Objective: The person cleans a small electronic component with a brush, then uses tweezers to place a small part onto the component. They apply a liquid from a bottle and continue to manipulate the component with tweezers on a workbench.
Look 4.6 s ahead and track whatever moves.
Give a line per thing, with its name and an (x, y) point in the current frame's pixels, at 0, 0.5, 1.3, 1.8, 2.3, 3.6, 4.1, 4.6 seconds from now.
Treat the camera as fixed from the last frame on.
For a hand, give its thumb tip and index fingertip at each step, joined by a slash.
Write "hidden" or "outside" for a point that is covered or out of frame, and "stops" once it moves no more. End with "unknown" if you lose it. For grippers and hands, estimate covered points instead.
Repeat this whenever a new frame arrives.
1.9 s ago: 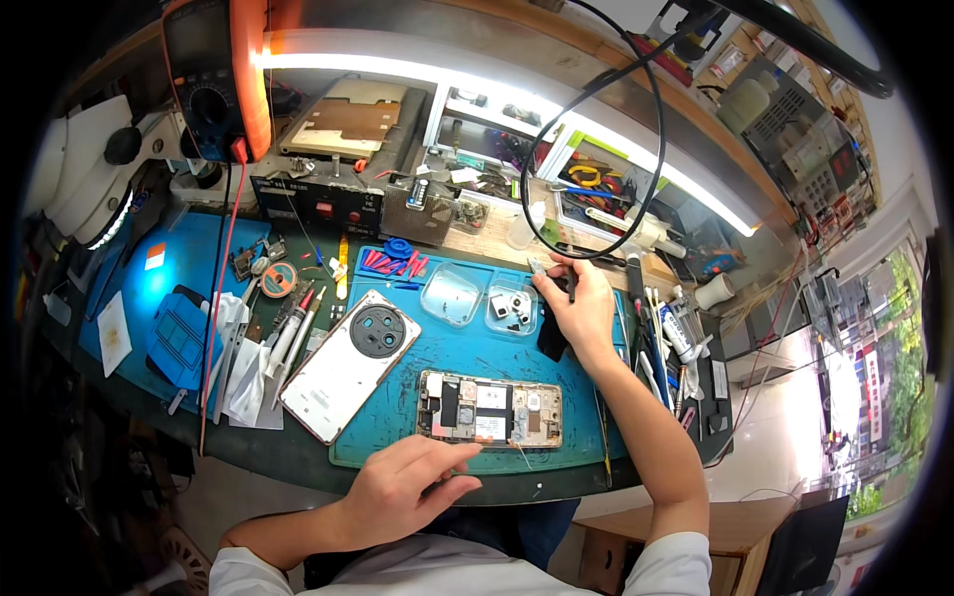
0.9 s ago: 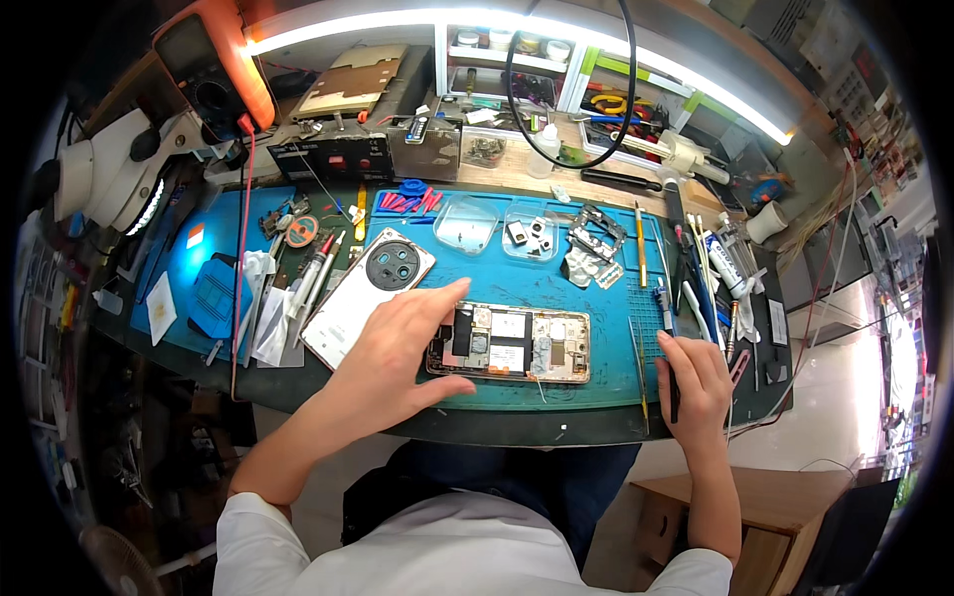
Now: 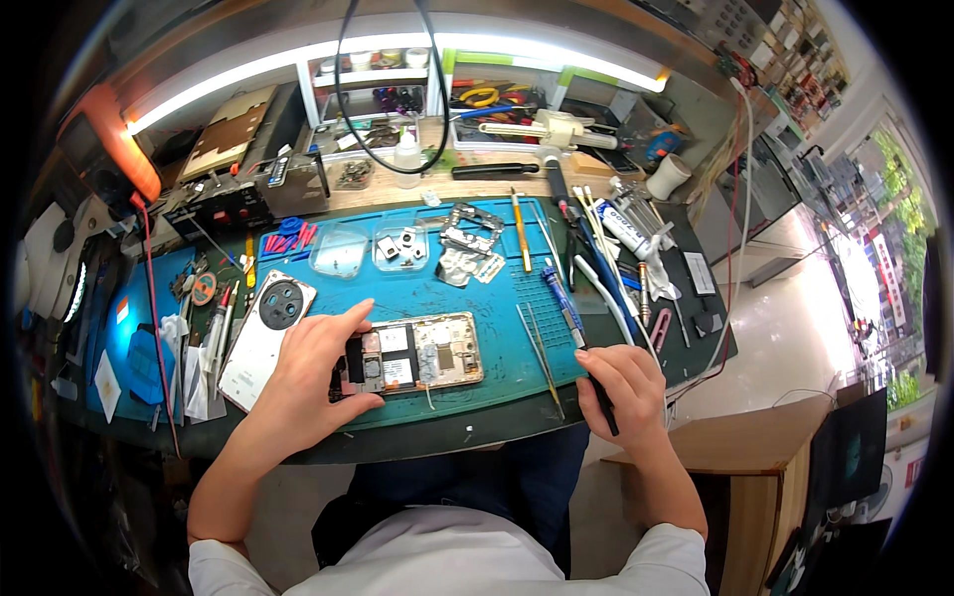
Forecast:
black-handled scraper knife: (599, 392) (489, 445) (444, 439) (440, 438) (434, 435) (435, 430) (436, 441) (430, 435)
right hand: (586, 377)/(583, 353) (466, 443)/(459, 422) (431, 433)/(417, 406) (427, 432)/(415, 405) (420, 429)/(409, 399) (422, 424)/(410, 396) (424, 433)/(410, 407) (419, 430)/(407, 403)

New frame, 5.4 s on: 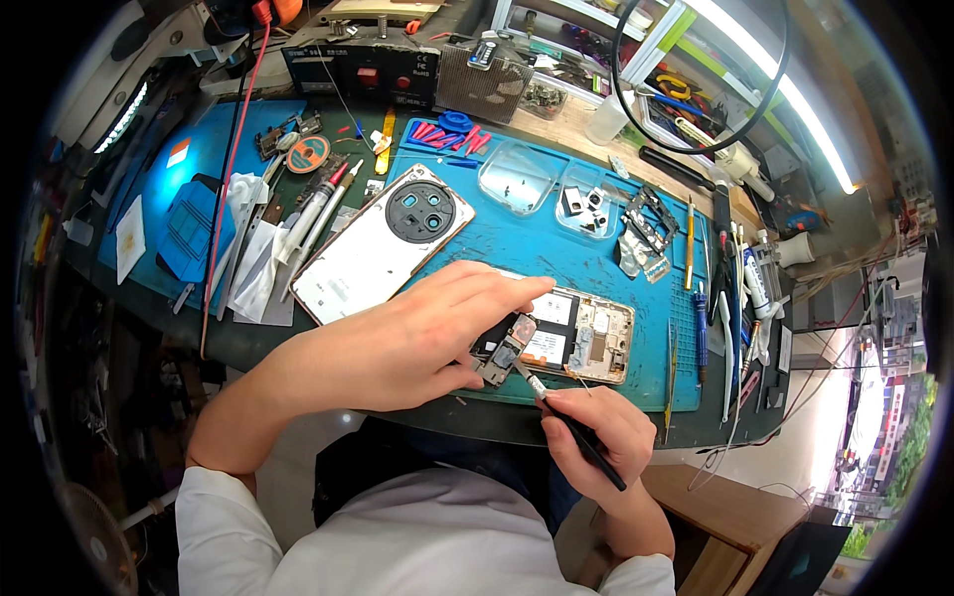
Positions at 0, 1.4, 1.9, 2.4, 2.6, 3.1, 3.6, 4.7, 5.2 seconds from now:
black-handled scraper knife: (569, 425) (655, 425) (656, 410) (637, 401) (635, 401) (629, 400) (623, 409) (648, 390) (634, 397)
phone motherboard: (499, 344) (496, 327) (507, 329) (514, 324) (514, 324) (514, 324) (514, 325) hidden (512, 326)
left hand: (475, 376)/(555, 280) (460, 390)/(532, 268) (481, 354)/(496, 247) (478, 354)/(473, 241) (475, 355)/(465, 234) (473, 347)/(466, 230) (467, 338)/(458, 221) unknown
right hand: (545, 419)/(550, 394) (642, 427)/(655, 404) (634, 408)/(653, 382) (620, 398)/(634, 369) (620, 400)/(633, 370) (616, 399)/(627, 371) (615, 404)/(624, 373) (637, 384)/(643, 359) (624, 395)/(630, 366)

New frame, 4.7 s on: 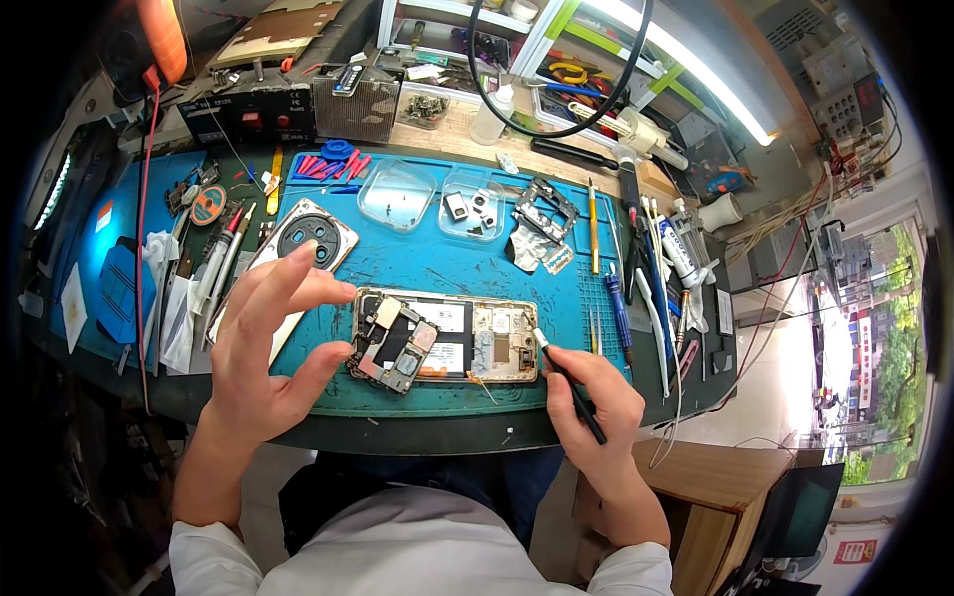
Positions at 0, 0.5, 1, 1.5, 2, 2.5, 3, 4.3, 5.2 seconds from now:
black-handled scraper knife: (568, 381) (553, 390) (575, 392) (504, 432) (481, 422) (491, 428) (488, 421) (476, 417) (561, 392)
right hand: (556, 377)/(556, 351) (544, 390)/(541, 361) (566, 387)/(562, 359) (490, 436)/(483, 406) (472, 428)/(462, 398) (476, 431)/(468, 404) (468, 430)/(464, 397) (457, 428)/(455, 391) (549, 388)/(546, 366)

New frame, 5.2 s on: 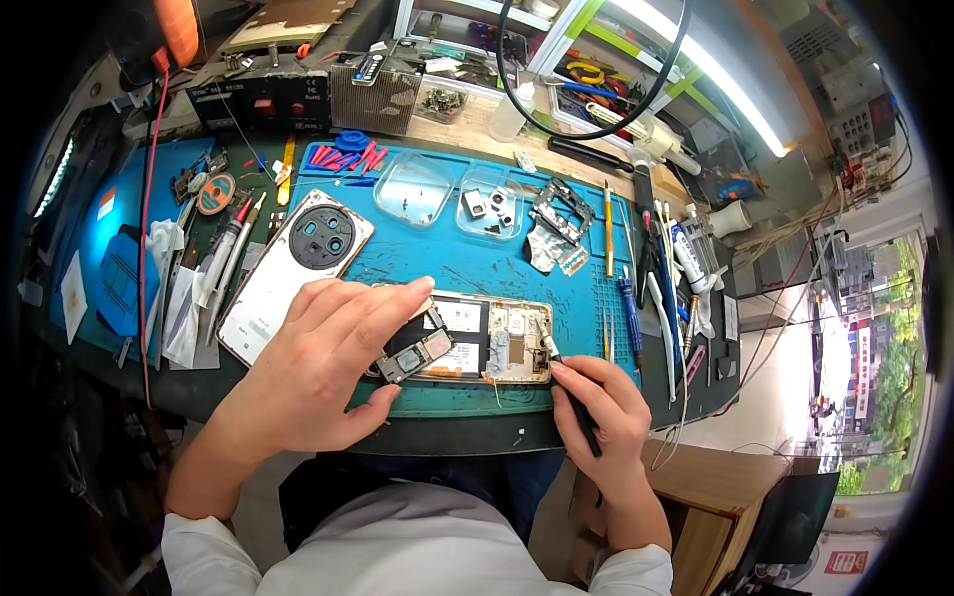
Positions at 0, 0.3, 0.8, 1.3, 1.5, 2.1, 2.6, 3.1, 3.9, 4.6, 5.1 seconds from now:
black-handled scraper knife: (572, 393) (590, 396) (485, 439) (480, 438) (479, 437) (488, 428) (583, 403) (586, 397) (662, 305) hidden hidden
phone motherboard: (411, 341) (411, 345) (407, 343) (407, 344) (408, 343) (407, 345) (412, 342) (410, 341) (410, 341) (294, 331) (311, 331)
opened phone chassis: (465, 337) (465, 337) (465, 337) (465, 337) (465, 337) (465, 337) (465, 337) (465, 337) (465, 337) (447, 329) (505, 333)
left hand: (378, 389)/(427, 290) (383, 389)/(431, 284) (393, 390)/(436, 288) (401, 395)/(436, 282) (401, 395)/(436, 282) (403, 394)/(437, 281) (392, 396)/(427, 282) (390, 393)/(424, 277) (377, 398)/(425, 278) (303, 381)/(305, 280) (317, 383)/(322, 279)
right hand: (560, 390)/(559, 367) (579, 391)/(575, 369) (469, 438)/(459, 408) (470, 435)/(451, 412) (472, 434)/(453, 411) (476, 433)/(466, 404) (566, 395)/(568, 374) (571, 389)/(566, 369) (658, 348)/(658, 320) (444, 369)/(431, 278) (501, 362)/(520, 265)

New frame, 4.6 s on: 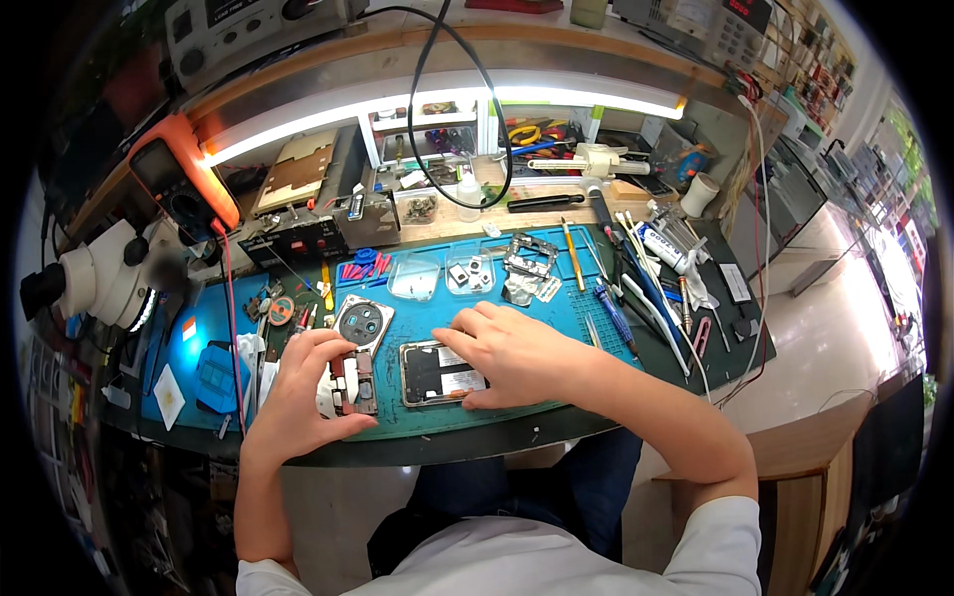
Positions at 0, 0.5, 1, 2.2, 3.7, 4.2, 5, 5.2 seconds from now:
phone motherboard: (350, 384) (361, 381) (438, 389) (439, 381) (457, 388) stops
opened phone chassis: (465, 370) (503, 358) (574, 224) (293, 165) stops
small white cleaning wipe: hidden hidden hidden hidden (698, 266) (535, 407) (615, 352) (629, 373)
left hand: (365, 425)/(353, 351) (375, 423)/(363, 348) (454, 427)/(435, 353) (464, 419)/(437, 336) (373, 414)/(377, 375) (517, 414)/(532, 401) (368, 325)/(355, 272) (479, 221)/(462, 181)
right hand: (472, 401)/(444, 336) (508, 382)/(499, 306) (559, 240)/(584, 196) (272, 180)/(298, 158) (698, 281)/(706, 280) (537, 423)/(543, 406) (619, 364)/(621, 352) (630, 383)/(635, 372)

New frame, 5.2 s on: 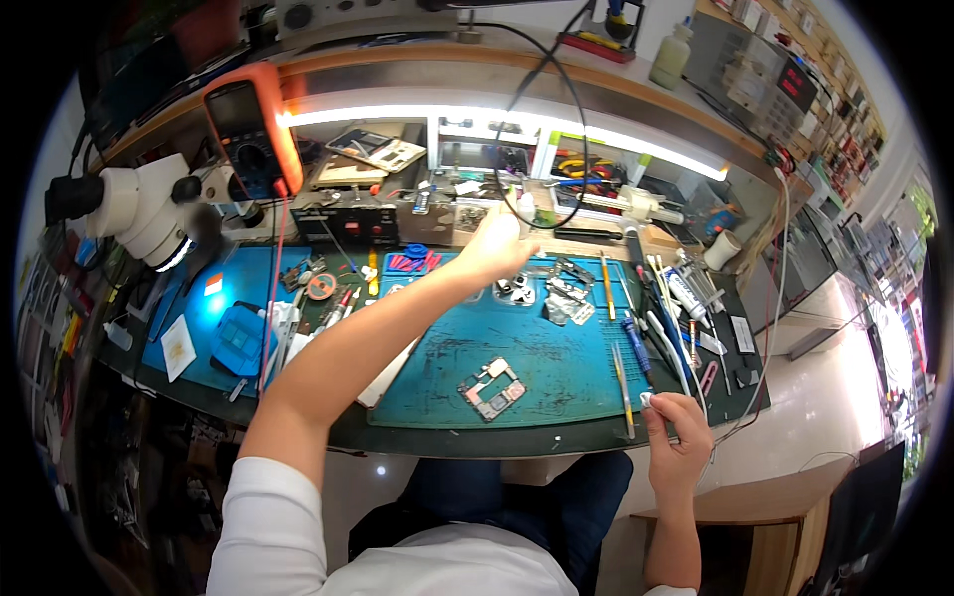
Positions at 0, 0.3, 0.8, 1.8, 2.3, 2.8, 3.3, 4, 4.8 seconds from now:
small white cleaning wipe: (647, 399) (661, 406) (549, 418) (526, 423) (565, 397) (498, 402) (505, 410) (521, 409) (510, 412)
translucent needle-tip squeeze bottle: (520, 213) (555, 219) (520, 386) (485, 393) (476, 325) stops
left hand: (529, 241)/(519, 201) (571, 241)/(570, 212) (475, 394)/(516, 367) (460, 404)/(498, 382) (473, 348)/(474, 304) (468, 423)/(458, 346) (486, 435)/(480, 357) (488, 436)/(482, 359) unknown
right hand: (646, 409)/(653, 399) (658, 417)/(665, 405) (562, 423)/(543, 410) (542, 423)/(516, 418) (570, 407)/(563, 391) (527, 422)/(507, 400) (533, 432)/(511, 408) (542, 431)/(523, 405) (535, 436)/(514, 408)

